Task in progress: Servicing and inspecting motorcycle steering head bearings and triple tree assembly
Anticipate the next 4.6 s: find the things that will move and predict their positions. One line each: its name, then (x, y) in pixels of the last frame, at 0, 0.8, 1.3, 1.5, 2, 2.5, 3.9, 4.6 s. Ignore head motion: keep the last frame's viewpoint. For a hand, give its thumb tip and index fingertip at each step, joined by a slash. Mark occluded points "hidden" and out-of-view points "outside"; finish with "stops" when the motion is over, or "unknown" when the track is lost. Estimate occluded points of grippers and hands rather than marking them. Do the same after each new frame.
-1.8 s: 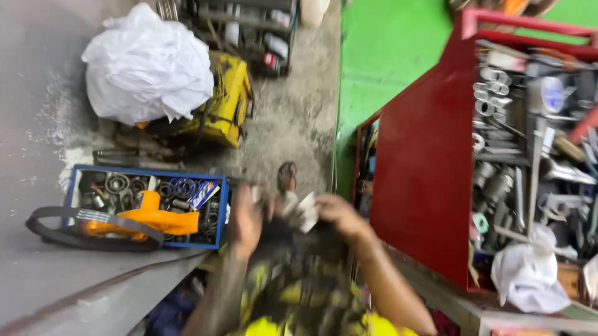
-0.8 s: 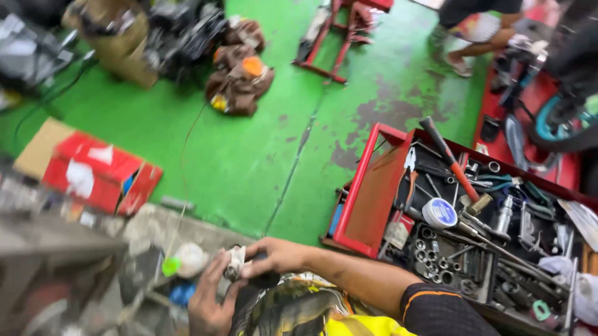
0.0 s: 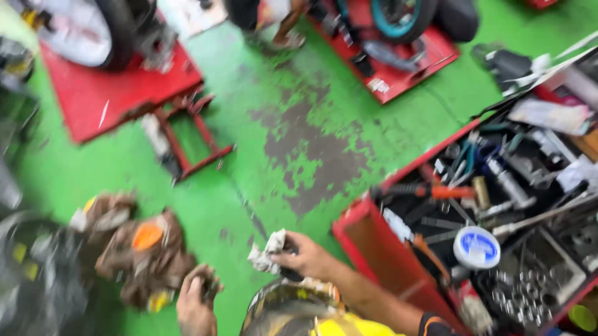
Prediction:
white rag: (268, 252) (336, 86) (420, 39) outside outside outside outside outside
black round container cap: (292, 271) (323, 119) (425, 59) (465, 28) (552, 9) outside outside outside
left hand: (200, 281)/(209, 269) (331, 79)/(329, 78) (410, 33)/(407, 31) (462, 2)/outside outside outside outside outside
right hand: (272, 261)/(271, 252) (339, 103)/(335, 106) (430, 48)/(426, 48) (476, 13)/(458, 22) outside/(549, 5) outside outside outside

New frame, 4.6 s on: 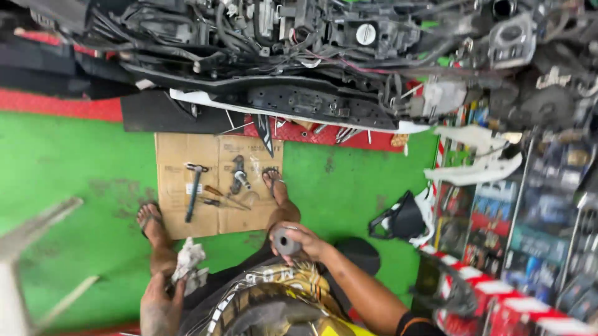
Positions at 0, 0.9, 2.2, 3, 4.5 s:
white rag: (190, 264) (165, 183) (172, 178) stops
black round container cap: (286, 242) (234, 224) (246, 202) (260, 172) (261, 171)
clear plastic container: hidden (240, 219) (246, 206) hidden (263, 173)
left hand: (184, 275)/(176, 267) (183, 196)/(185, 191) (238, 208)/(251, 202) (261, 175)/(256, 165) (261, 175)/(260, 165)
right hand: (287, 230)/(272, 236) (241, 226)/(234, 216) (241, 210)/(244, 195) (259, 177)/(265, 174) (259, 173)/(267, 168)

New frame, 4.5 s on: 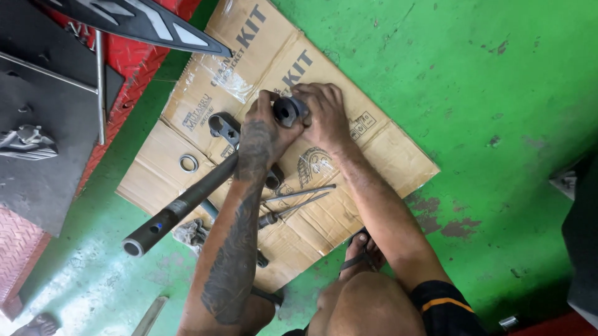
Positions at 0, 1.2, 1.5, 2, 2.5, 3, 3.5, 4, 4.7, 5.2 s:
black round container cap: (288, 112) (264, 94) (266, 100) (271, 103) (276, 105) stops
clear plastic container: (301, 108) (303, 99) (306, 95) (311, 93) (310, 89) (239, 88) (237, 94) stops
large silver bearing race: hidden (261, 59) (261, 59) (238, 54) (242, 62) stops
large silver bearing race: hidden (286, 64) (286, 64) (280, 39) (269, 62) stops
large caged ball bearing ring: hidden (303, 98) (306, 92) (311, 91) (311, 91) (312, 92) (353, 82) (363, 89) (359, 82) (343, 92)
small caged ball bearing ring: hidden hidden hidden hidden hidden hidden hidden hidden (347, 83) (318, 91)
flat steel bearing race: hidden hidden hidden hidden hidden hidden (346, 87) (356, 93) (359, 79) (339, 89)
left hand: (298, 118)/(278, 99) (270, 88)/(263, 90) (281, 106)/(258, 84) (279, 80)/(286, 47) (321, 99)/(308, 61) (236, 94)/(212, 73) (244, 92)/(214, 79) (328, 104)/(332, 86) (325, 113)/(325, 110) (320, 171)/(313, 176)
right hand: (298, 115)/(295, 92) (293, 109)/(306, 77) (294, 103)/(309, 71) (298, 106)/(317, 67) (317, 108)/(319, 64) (317, 98)/(309, 68) (354, 87)/(350, 65) (365, 94)/(364, 69) (351, 82)/(353, 65) (348, 83)/(342, 71)

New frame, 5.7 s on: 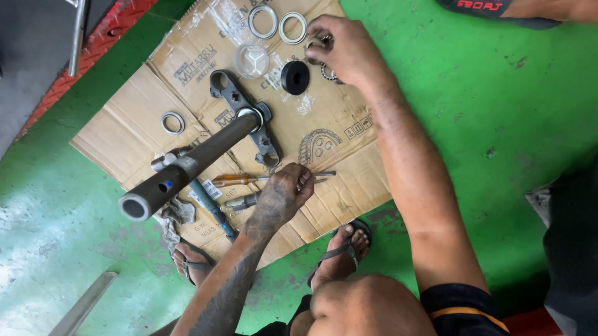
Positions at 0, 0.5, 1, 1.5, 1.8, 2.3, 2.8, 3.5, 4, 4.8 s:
large caged ball bearing ring: (323, 41) (352, 45) (380, 106) (386, 162) (385, 176) (325, 184) (326, 193) (325, 196) (323, 183) (328, 154)
flat steel bearing race: (318, 44) (330, 60) stops
left hand: (312, 179)/(305, 182) (298, 188)/(295, 192) (306, 186)/(306, 180) (313, 210)/(312, 207) (314, 217)/(312, 214) (317, 210)/(318, 203) (317, 206)/(329, 184) (319, 189)/(314, 201) (315, 181)/(317, 178) (293, 179)/(292, 174)
right hand: (309, 52)/(307, 34) (349, 53)/(340, 36) (376, 97)/(385, 82) (373, 160)/(373, 146) (370, 176)/(371, 163) (335, 177)/(333, 160) (332, 197)/(340, 162) (333, 194)/(342, 172) (343, 189)/(337, 161) (344, 165)/(342, 135)

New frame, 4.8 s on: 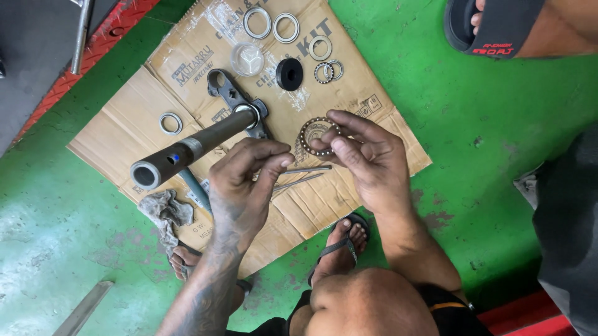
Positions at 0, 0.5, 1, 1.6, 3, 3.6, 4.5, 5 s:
large silver bearing race: (286, 28) (286, 28) (286, 28) (286, 28) hidden (285, 27) (184, 218) (182, 160)
large caged ball bearing ring: (320, 136) (318, 134) (314, 144) (318, 149) (246, 62) stops
small caged ball bearing ring: (323, 73) (323, 73) (323, 73) (323, 73) (323, 73) (323, 73) (323, 73) (312, 49)
flat steel bearing race: (320, 48) (320, 48) (320, 48) (320, 48) (320, 48) (320, 48) (320, 48) (297, 32)
left hand: (287, 153)/(286, 148) (294, 151)/(292, 139) (305, 147)/(298, 141) (305, 148)/(280, 121) (283, 190)/(283, 184) (281, 196)/(269, 202) (201, 236)/(142, 215) (193, 187)/(144, 146)
right hand: (335, 142)/(333, 115) (330, 149)/(336, 121) (324, 162)/(330, 143) (326, 165)/(332, 145) (250, 35)/(250, 27) (289, 39)/(291, 30) (321, 125)/(326, 104) (309, 64)/(307, 20)

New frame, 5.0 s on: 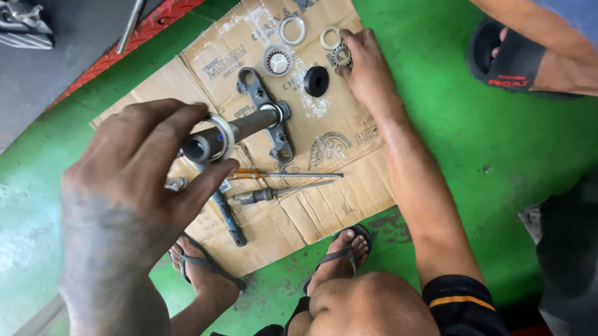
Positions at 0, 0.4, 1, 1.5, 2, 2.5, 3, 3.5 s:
steering stem with lower triple clamp: (249, 125) (249, 125) (249, 125) (249, 125) (249, 125) (271, 149) (348, 238) hidden
large silver bearing race: (211, 140) (258, 118) (258, 118) hidden hidden hidden hidden hidden
small caged ball bearing ring: (342, 56) (300, 47) (300, 47) (300, 47) (300, 47) (300, 47) (300, 47) hidden
flat steel bearing race: (331, 38) (298, 23) (298, 23) (298, 23) (298, 23) (298, 23) (298, 23) hidden
dark steel bearing race: hidden hidden hidden (196, 144) (186, 154) hidden hidden hidden
left hand: (236, 156)/(199, 110) (236, 170)/(188, 104) (211, 105)/(194, 98) (133, 191)/(182, 152) (123, 129)/(128, 125) (269, 76)/(270, 65) (295, 151)/(293, 119) outside
right hand: (336, 70)/(340, 29) (309, 58)/(314, 26) (226, 175)/(197, 103) (231, 135)/(231, 100) (234, 179)/(199, 91) (281, 199)/(316, 218) outside unknown

